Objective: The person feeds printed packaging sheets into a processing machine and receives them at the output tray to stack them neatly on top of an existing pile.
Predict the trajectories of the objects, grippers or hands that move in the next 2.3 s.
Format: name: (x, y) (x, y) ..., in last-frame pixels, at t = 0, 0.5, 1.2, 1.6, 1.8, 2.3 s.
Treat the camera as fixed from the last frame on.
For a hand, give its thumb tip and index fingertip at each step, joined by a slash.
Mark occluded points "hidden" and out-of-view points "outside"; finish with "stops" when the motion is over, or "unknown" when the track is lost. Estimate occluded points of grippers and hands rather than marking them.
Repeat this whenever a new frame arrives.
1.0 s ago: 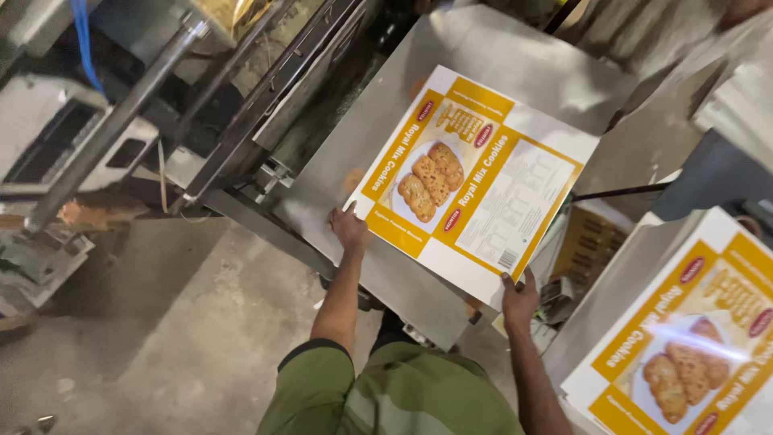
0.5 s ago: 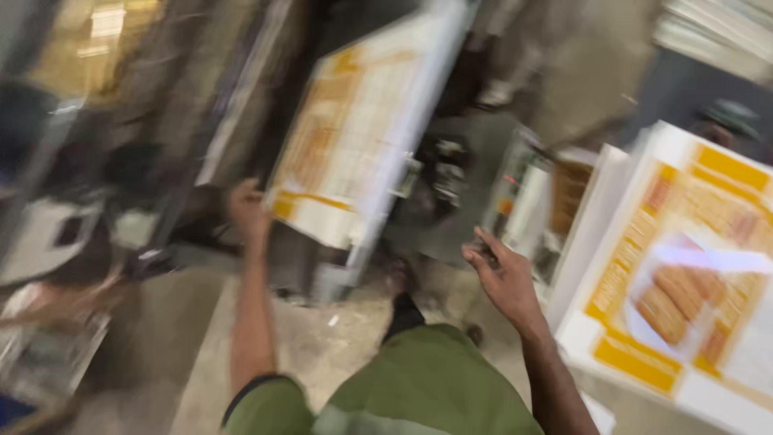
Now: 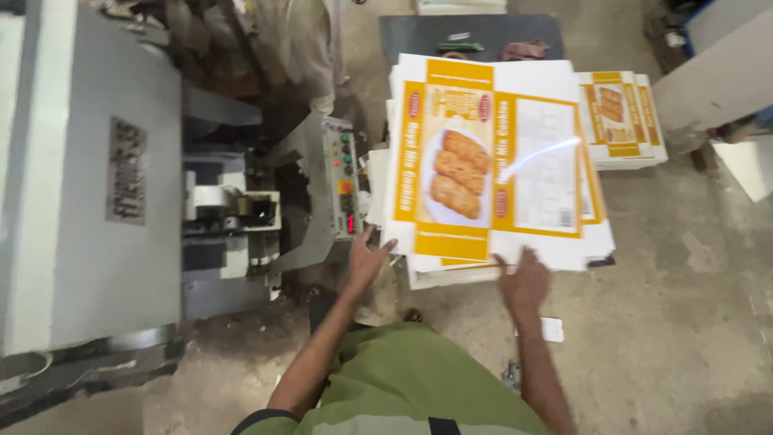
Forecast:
printed yellow cookie packaging sheet: (489, 160) (440, 170) (244, 172) (209, 182) hidden hidden
printed yellow cookie packaging sheet: hidden (520, 176) (520, 176) (520, 176) (520, 176) (495, 165)
left hand: (394, 242)/(372, 225) (323, 205)/(307, 179) (168, 266)/(155, 257) (115, 256)/(117, 267) (69, 243)/(67, 228) (417, 246)/(398, 225)
right hand: (498, 259)/(530, 252) (524, 256)/(525, 247) (324, 230)/(333, 214) (254, 248)/(251, 219) (381, 234)/(367, 232) (503, 258)/(532, 249)

